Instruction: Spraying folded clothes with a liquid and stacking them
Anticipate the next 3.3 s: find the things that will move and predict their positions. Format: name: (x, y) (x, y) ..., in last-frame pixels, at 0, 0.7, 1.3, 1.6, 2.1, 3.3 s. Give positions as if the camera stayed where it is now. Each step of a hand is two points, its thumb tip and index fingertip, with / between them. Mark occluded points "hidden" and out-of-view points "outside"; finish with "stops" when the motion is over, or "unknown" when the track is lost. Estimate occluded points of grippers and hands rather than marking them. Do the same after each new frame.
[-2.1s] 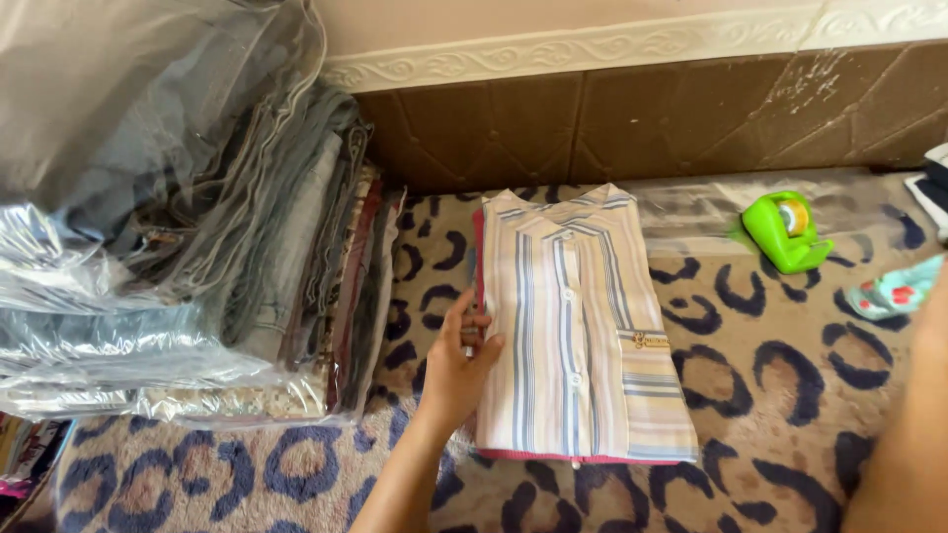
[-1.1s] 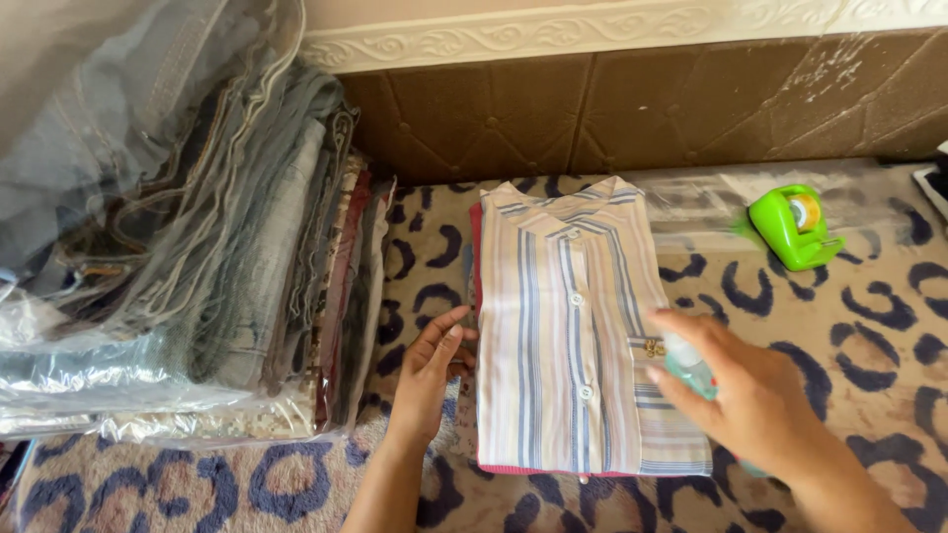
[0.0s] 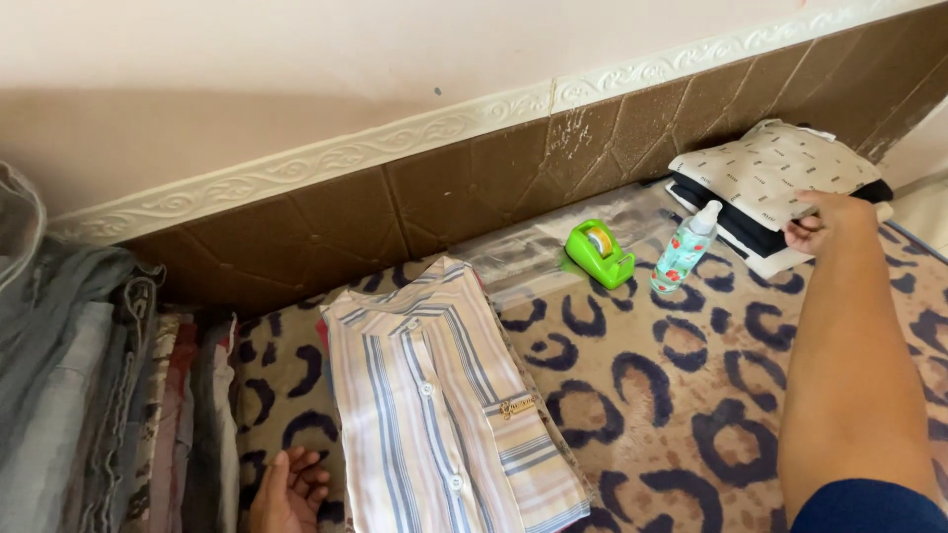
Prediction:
beige logo-print shirt: (773, 169) (762, 153) (769, 57) (580, 298) (442, 426) (457, 436)
left hand: (279, 452)/(299, 451) (268, 469)/(289, 460) (305, 443)/(322, 389) (351, 343)/(410, 302) (331, 462)/(302, 413) outside
right hand: (797, 194)/(800, 203) (809, 142)/(825, 133) outside/(918, 54) (692, 229)/(645, 258) (549, 446)/(530, 417) (577, 484)/(550, 419)

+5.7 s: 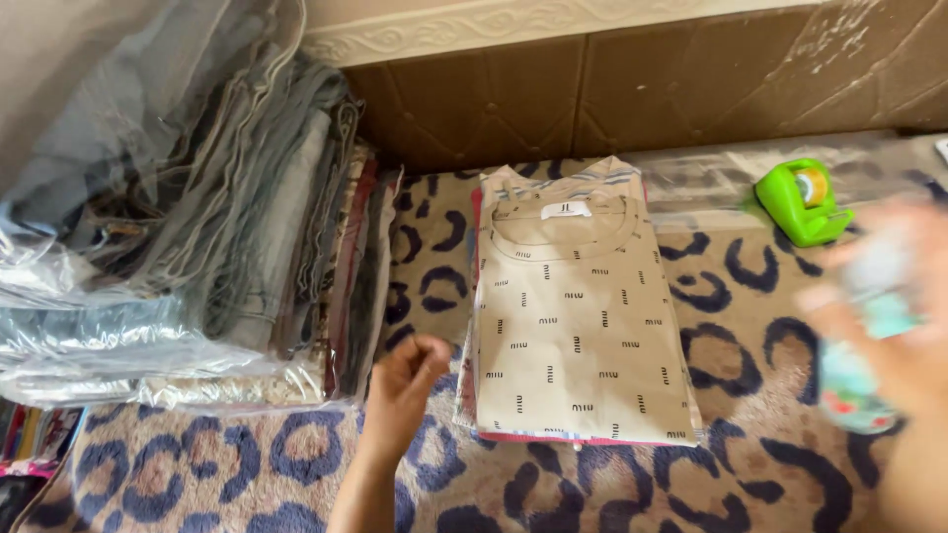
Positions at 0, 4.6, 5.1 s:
left hand: (442, 356)/(448, 363) (690, 279)/(720, 259) (545, 185)/(460, 48)

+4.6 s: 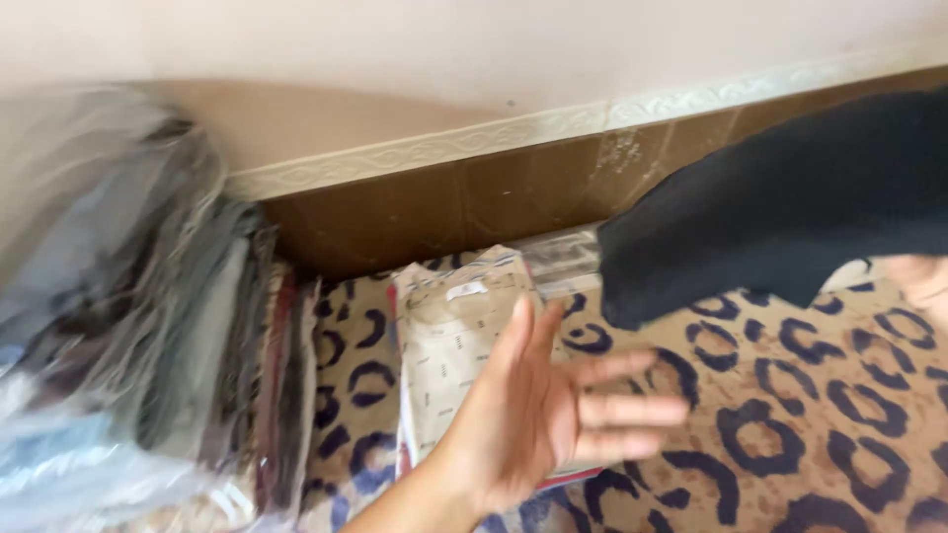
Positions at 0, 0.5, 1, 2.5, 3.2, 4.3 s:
plain black top with white label: hidden (528, 230) (499, 374) (496, 375) (490, 390) (490, 390)
left hand: (521, 299)/(559, 293) (423, 257)/(352, 176) (412, 348)/(382, 328) (431, 432)/(387, 378) (478, 328)/(421, 284) (352, 417)/(319, 371)

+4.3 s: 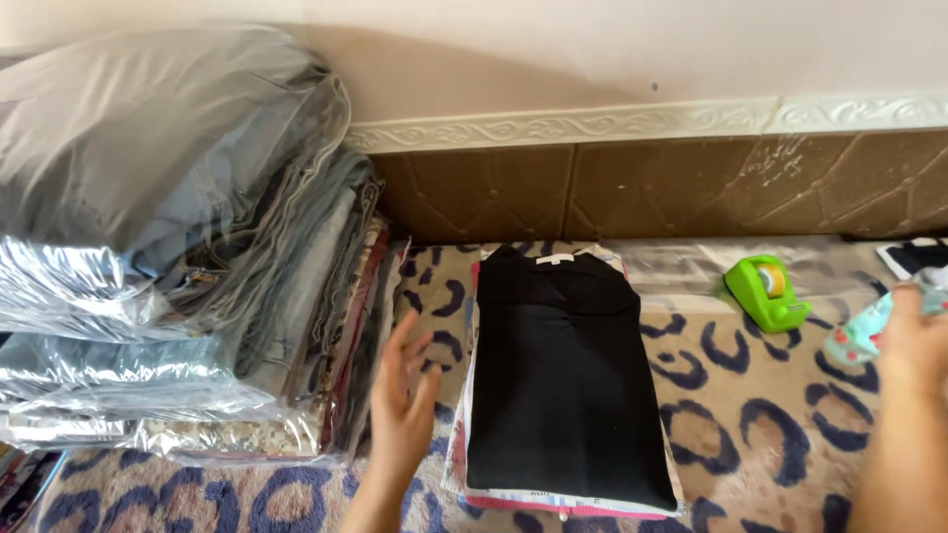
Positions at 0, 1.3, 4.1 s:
floral spray bottle: (880, 321) (878, 295) hidden
black pleated scoop-neck top: (921, 258) (921, 258) (928, 193)
left hand: (434, 367)/(412, 317) (420, 363)/(410, 340) (553, 189)/(597, 170)
right hand: (902, 276)/(905, 306) (852, 270)/outside (940, 255)/outside

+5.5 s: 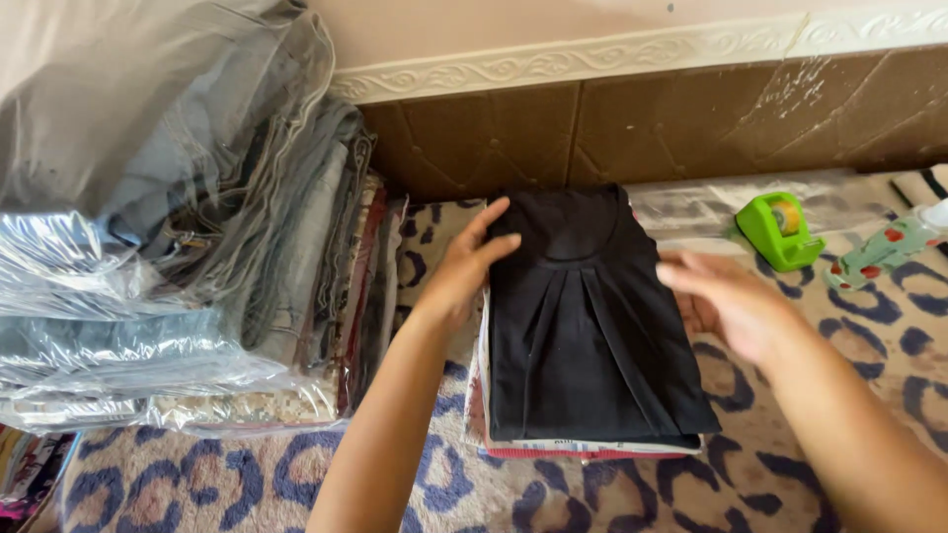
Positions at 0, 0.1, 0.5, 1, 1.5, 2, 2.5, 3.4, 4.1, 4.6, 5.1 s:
floral spray bottle: (889, 246) (889, 246) (889, 246) (889, 246) (923, 262) (722, 367) (891, 271) (922, 241) stops
cream cardigan with black stripes: (921, 187) (921, 187) (921, 187) (921, 187) (921, 187) (921, 187) (921, 187) outside outside outside (916, 165)
left hand: (520, 245)/(511, 200) (525, 232)/(518, 184) (513, 245)/(493, 202) (554, 413)/(526, 326) (428, 332)/(423, 293) (424, 323)/(425, 307) (421, 326)/(421, 309) (419, 330)/(416, 315) (414, 335)/(409, 318) (453, 318)/(451, 265) (611, 136)/(644, 159)
right hand: (655, 277)/(658, 264) (650, 246)/(640, 238) (663, 286)/(666, 241) (915, 219)/outside (935, 217)/outside (693, 368)/(687, 328) (854, 243)/outside outside outside unknown

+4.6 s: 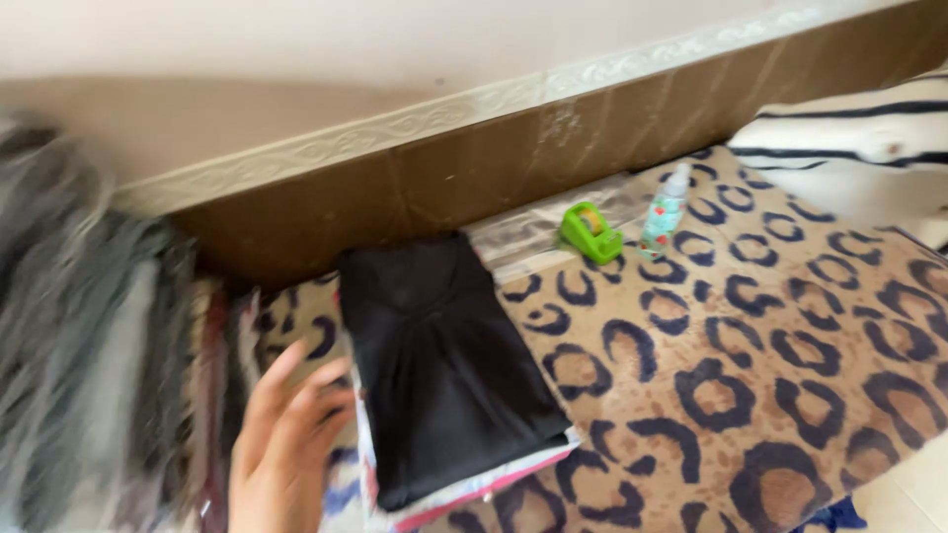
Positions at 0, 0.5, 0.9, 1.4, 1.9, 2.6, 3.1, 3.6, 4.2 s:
floral spray bottle: (665, 210) (665, 210) (665, 210) (665, 210) (665, 210) (665, 210) (665, 210) (665, 210) (684, 238)
cream cardigan with black stripes: (736, 198) (579, 222) (441, 303) (450, 352) (453, 347) (456, 360) stops
left hand: (306, 401)/(297, 348) (373, 203)/(434, 208) (325, 365)/(305, 275) (363, 362)/(330, 302) (358, 365)/(331, 308) (445, 302)/(398, 270) (410, 295)/(348, 281) (360, 483)/(384, 449) (259, 424)/(249, 392)

